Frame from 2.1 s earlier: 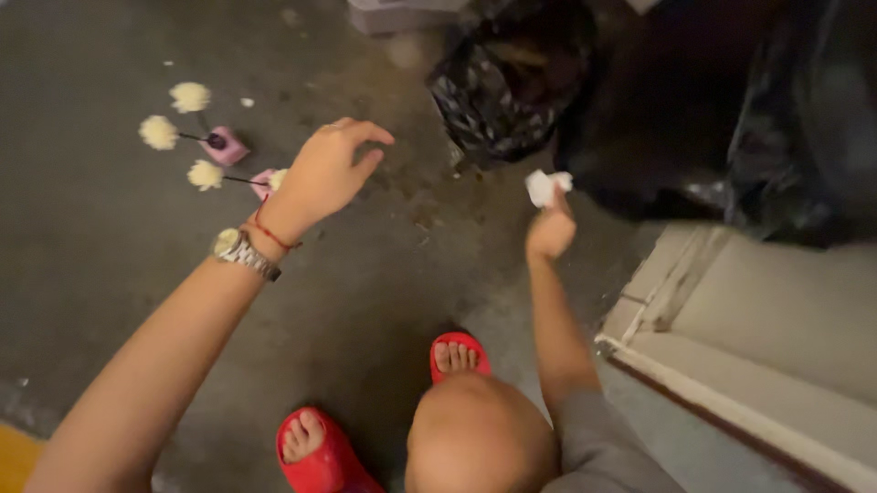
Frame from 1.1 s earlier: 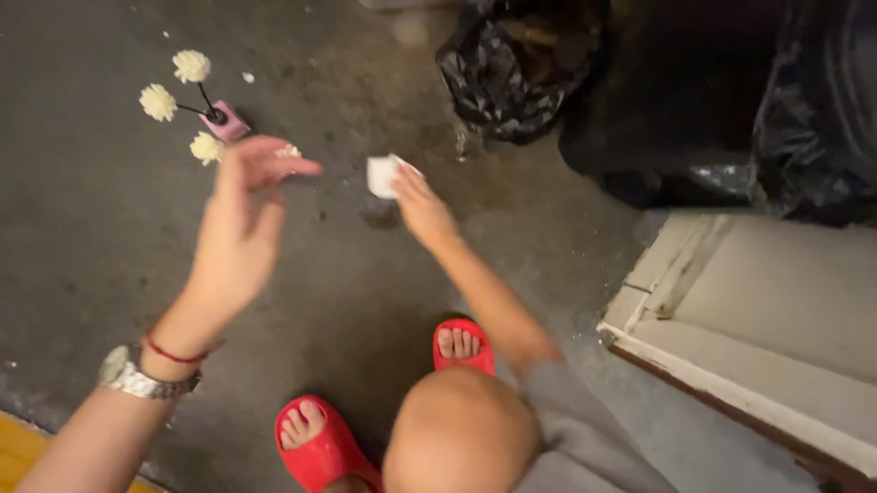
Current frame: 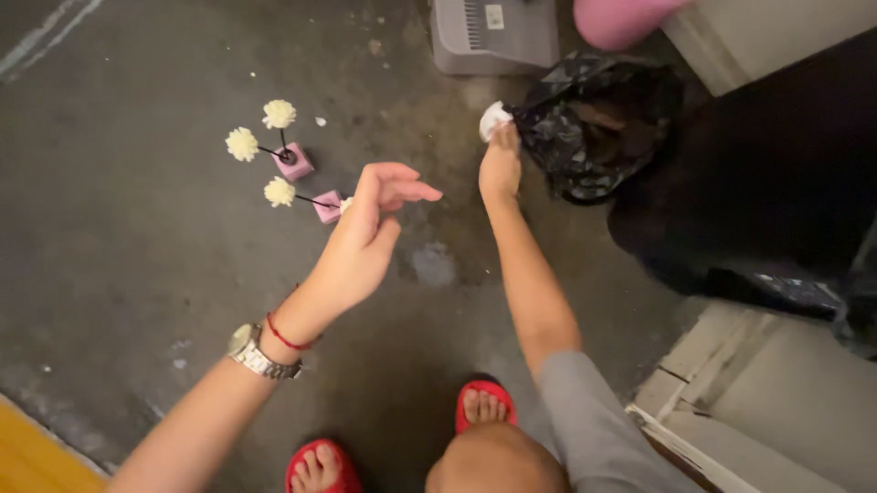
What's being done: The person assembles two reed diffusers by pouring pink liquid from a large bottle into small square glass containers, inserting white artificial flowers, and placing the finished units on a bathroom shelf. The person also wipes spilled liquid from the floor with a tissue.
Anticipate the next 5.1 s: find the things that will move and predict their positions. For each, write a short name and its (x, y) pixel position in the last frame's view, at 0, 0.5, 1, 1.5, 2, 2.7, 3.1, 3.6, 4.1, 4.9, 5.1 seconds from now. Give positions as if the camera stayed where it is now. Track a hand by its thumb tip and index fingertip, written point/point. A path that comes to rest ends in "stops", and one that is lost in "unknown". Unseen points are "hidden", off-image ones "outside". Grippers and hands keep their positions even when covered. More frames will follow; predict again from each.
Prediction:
white tissue: (493, 120) (390, 173) (402, 256) (442, 256) (377, 283) (390, 161) (377, 149) (461, 228) (540, 250) (351, 142) (425, 165)
pink reed diffuser with black cap and white flowers: (292, 162) (292, 162) (292, 162) (292, 162) (292, 162) (292, 162) (292, 162) (278, 197) (334, 283) (359, 275) (385, 272)
left hand: (386, 231)/(413, 180) (264, 181)/(256, 119) (298, 207)/(293, 138) (387, 280)/(398, 276) (339, 277)/(347, 269) (311, 264)/(262, 222) (298, 190)/(264, 149) (299, 211)/(275, 186) (346, 292)/(326, 266) (373, 286)/(357, 261) (394, 280)/(380, 256)
right hand: (495, 140)/(499, 124) (406, 183)/(408, 164) (419, 271)/(403, 257) (459, 251)/(459, 243) (381, 295)/(379, 270) (396, 170)/(375, 160) (395, 165)/(373, 153) (465, 242)/(458, 227) (536, 254)/(540, 244) (367, 143)/(346, 141) (436, 172)/(422, 162)

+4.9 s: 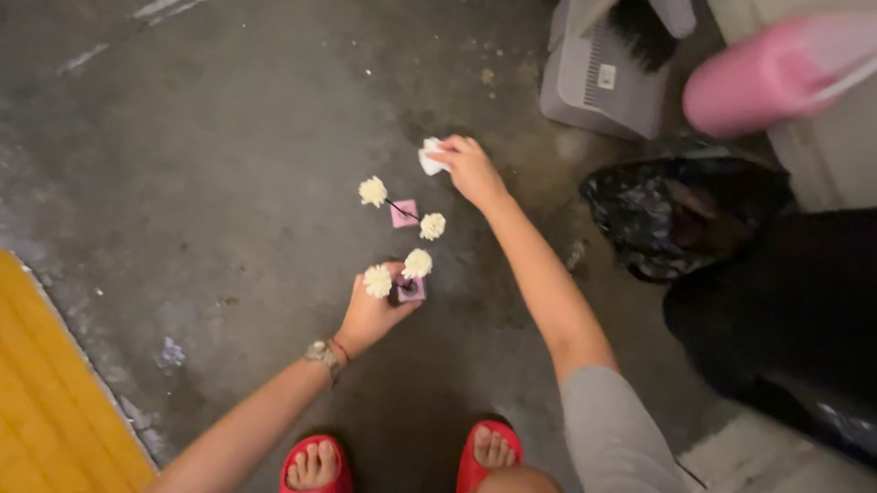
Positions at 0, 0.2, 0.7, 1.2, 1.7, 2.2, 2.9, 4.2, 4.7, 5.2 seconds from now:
white tissue: (433, 156) (493, 199) (682, 332) outside outside hidden hidden hidden hidden hidden
pink reed diffuser with black cap and white flowers: (410, 288) (435, 292) (475, 291) (475, 291) (475, 291) (475, 291) (475, 291) (479, 248) (482, 241) (494, 247)
pink reed diffuser with clear neck and white flowers: (404, 214) (404, 214) (404, 214) (404, 214) (404, 214) (404, 214) (404, 214) (422, 232) stops
left hand: (417, 301)/(410, 273) (438, 301)/(433, 274) (441, 291)/(433, 257) (660, 420)/(685, 410) outside (673, 381)/(707, 360) (390, 255)/(375, 213) (422, 253)/(401, 230) (421, 247)/(419, 215) (425, 250)/(425, 215)
right hand: (447, 162)/(428, 154) (502, 209)/(492, 196) (686, 354)/(689, 331) outside outside outside (462, 301)/(485, 261) (463, 256)/(494, 231) (462, 250)/(501, 228) (483, 254)/(507, 229)

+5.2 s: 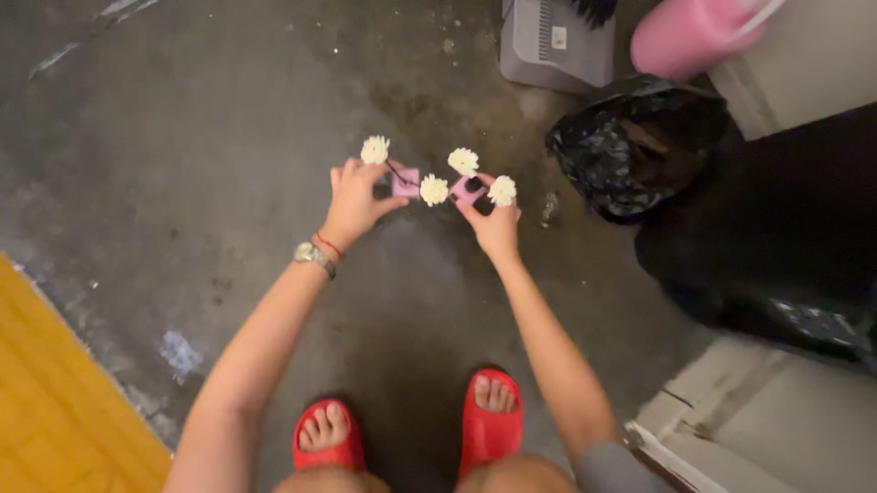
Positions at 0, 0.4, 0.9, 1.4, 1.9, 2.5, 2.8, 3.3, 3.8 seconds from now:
pink reed diffuser with black cap and white flowers: (469, 190) (554, 198) hidden hidden hidden hidden hidden hidden hidden
pink reed diffuser with clear neck and white flowers: (406, 182) (436, 167) hidden hidden hidden hidden hidden hidden hidden
left hand: (406, 203)/(401, 169) (425, 213)/(428, 143) unknown
right hand: (461, 207)/(481, 181) (528, 221)/(564, 175) unknown

